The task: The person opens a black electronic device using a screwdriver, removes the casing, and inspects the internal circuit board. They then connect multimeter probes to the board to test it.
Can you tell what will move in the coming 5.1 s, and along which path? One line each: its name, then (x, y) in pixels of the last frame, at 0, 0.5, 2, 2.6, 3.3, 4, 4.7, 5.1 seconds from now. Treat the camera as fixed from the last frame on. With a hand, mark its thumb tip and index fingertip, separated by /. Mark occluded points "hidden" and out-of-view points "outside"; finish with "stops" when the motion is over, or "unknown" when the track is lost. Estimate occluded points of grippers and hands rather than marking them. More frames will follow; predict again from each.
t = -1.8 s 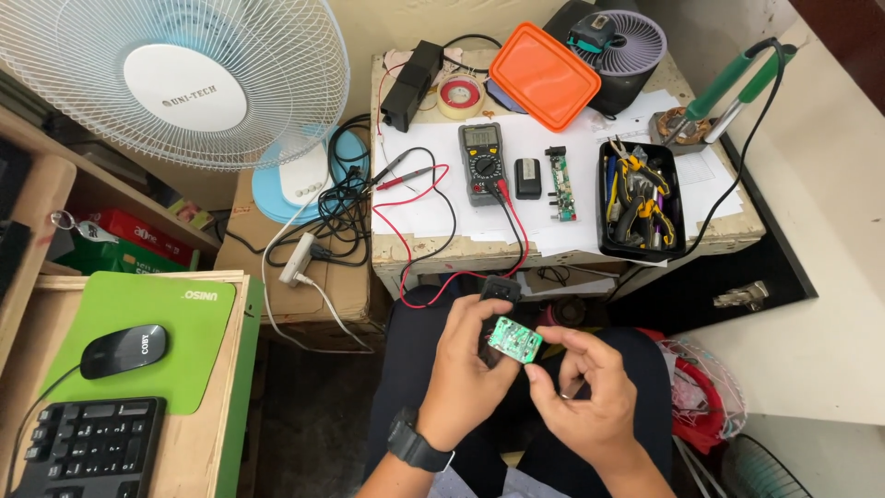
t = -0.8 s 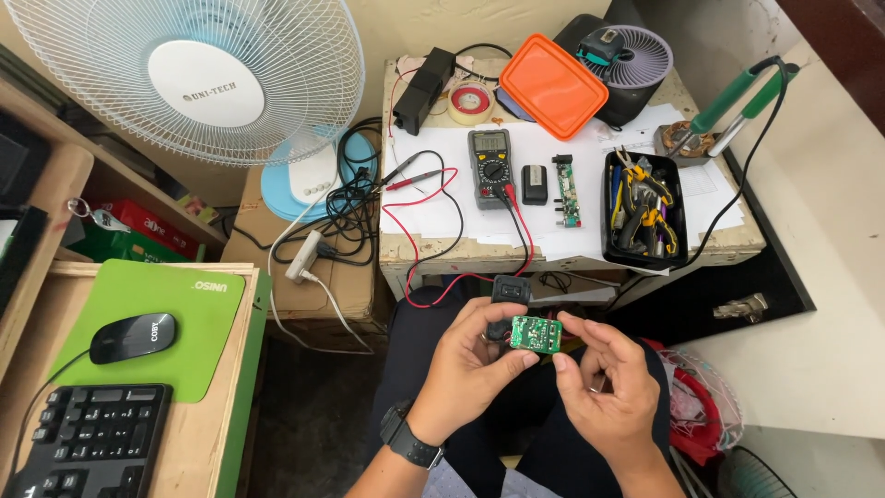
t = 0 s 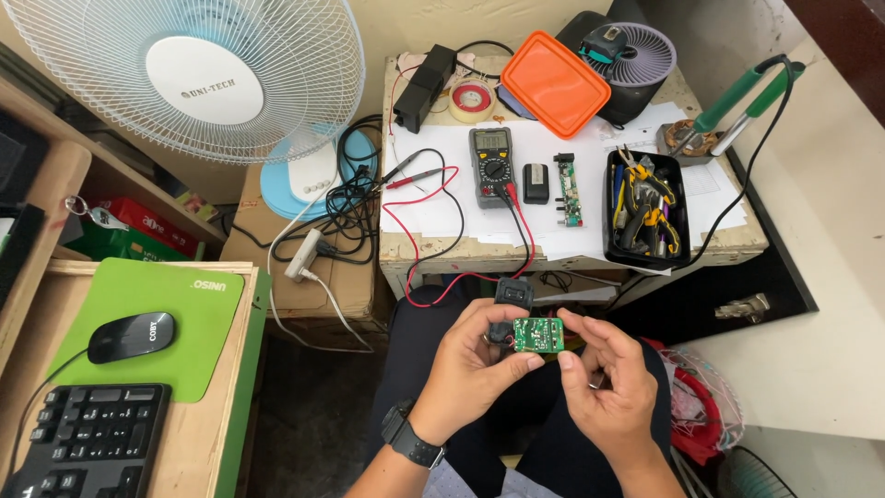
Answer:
small green circuit board with attached black cable: (538, 335) (535, 334) (531, 332) (512, 306) (534, 306) (542, 302) (566, 284) (543, 286)
black plastic adapter casing: (513, 296) (512, 296) (509, 296) (492, 286) (505, 300) (511, 299) (481, 290) (469, 222)
left hand: (538, 357)/(529, 315) (536, 355)/(527, 318) (532, 354)/(517, 317) (518, 328)/(501, 296) (511, 325)/(495, 273) (517, 328)/(504, 270) (481, 310)/(473, 263) (457, 225)/(458, 190)
right hand: (564, 357)/(586, 324) (561, 356)/(583, 325) (567, 352)/(584, 315) (502, 340)/(512, 330) (526, 343)/(521, 342) (535, 342)/(530, 346) (569, 323)/(560, 318) (563, 313)/(552, 308)

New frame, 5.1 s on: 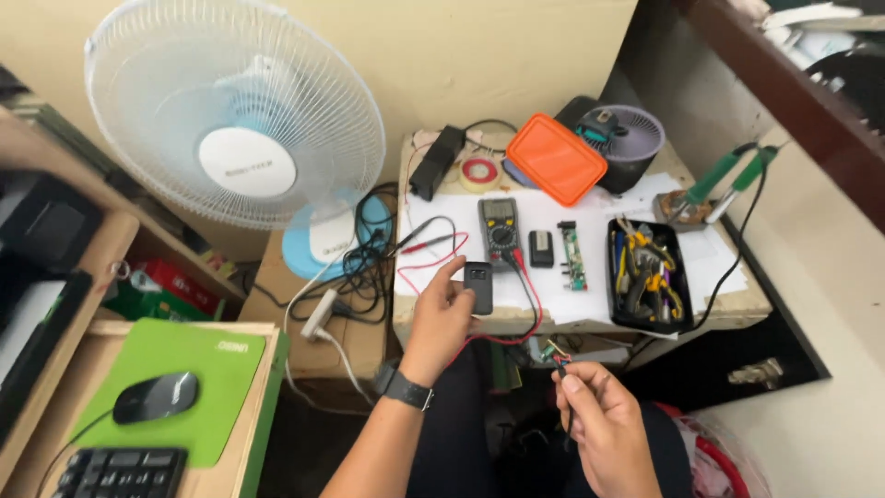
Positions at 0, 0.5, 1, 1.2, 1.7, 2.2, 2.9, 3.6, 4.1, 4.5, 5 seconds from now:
small green circuit board with attached black cable: (550, 351) (582, 315) (595, 308) (559, 315) (485, 342) (479, 342) (475, 314) (336, 184) (374, 209) (529, 343) (504, 371)
black plastic adapter casing: (477, 288) (539, 195) (550, 211) stops
left hand: (466, 292)/(466, 258) (540, 198)/(533, 181) (567, 236)/(548, 262) (560, 351)/(567, 365) (493, 368)/(505, 365) (483, 372)/(497, 366) (499, 355)/(502, 322) (415, 235)/(386, 166) (433, 256)/(424, 215) (554, 410)/(537, 387) (552, 443)/(516, 422)
right hand: (570, 379)/(559, 374) (595, 343)/(585, 335) (600, 338)/(593, 328) (560, 350)/(553, 342) (586, 319)/(565, 309) (587, 249)/(593, 258) (561, 357)/(527, 332) (501, 472)/(489, 461) (505, 426)/(504, 438) (598, 380)/(595, 407) (556, 381)/(549, 396)

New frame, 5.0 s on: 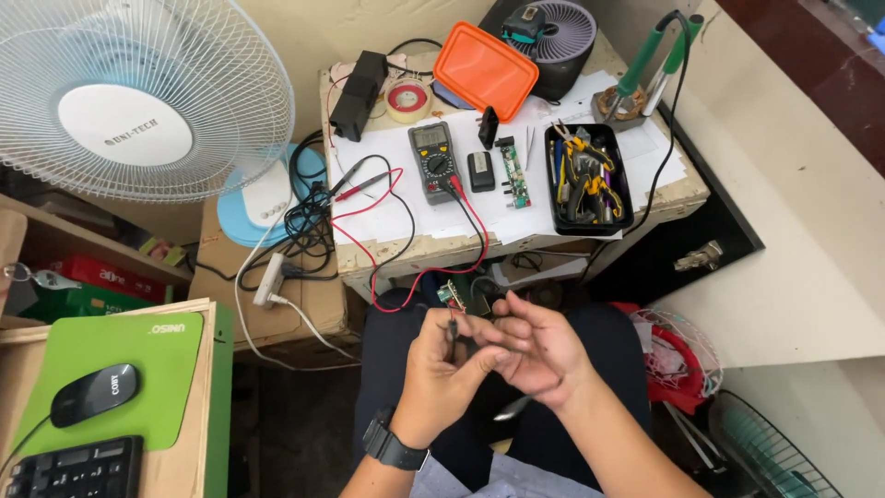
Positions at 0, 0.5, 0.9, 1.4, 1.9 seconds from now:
small green circuit board with attached black cable: (452, 295) (425, 279) (445, 283) (456, 281) (457, 286)
left hand: (502, 352)/(465, 339) (478, 316)/(442, 309) (482, 323)/(462, 316) (466, 306)/(484, 298) (500, 333)/(488, 311)
right hand: (508, 295)/(502, 310) (560, 357)/(549, 318) (559, 330)/(554, 318) (560, 322)/(550, 312) (515, 335)/(508, 318)

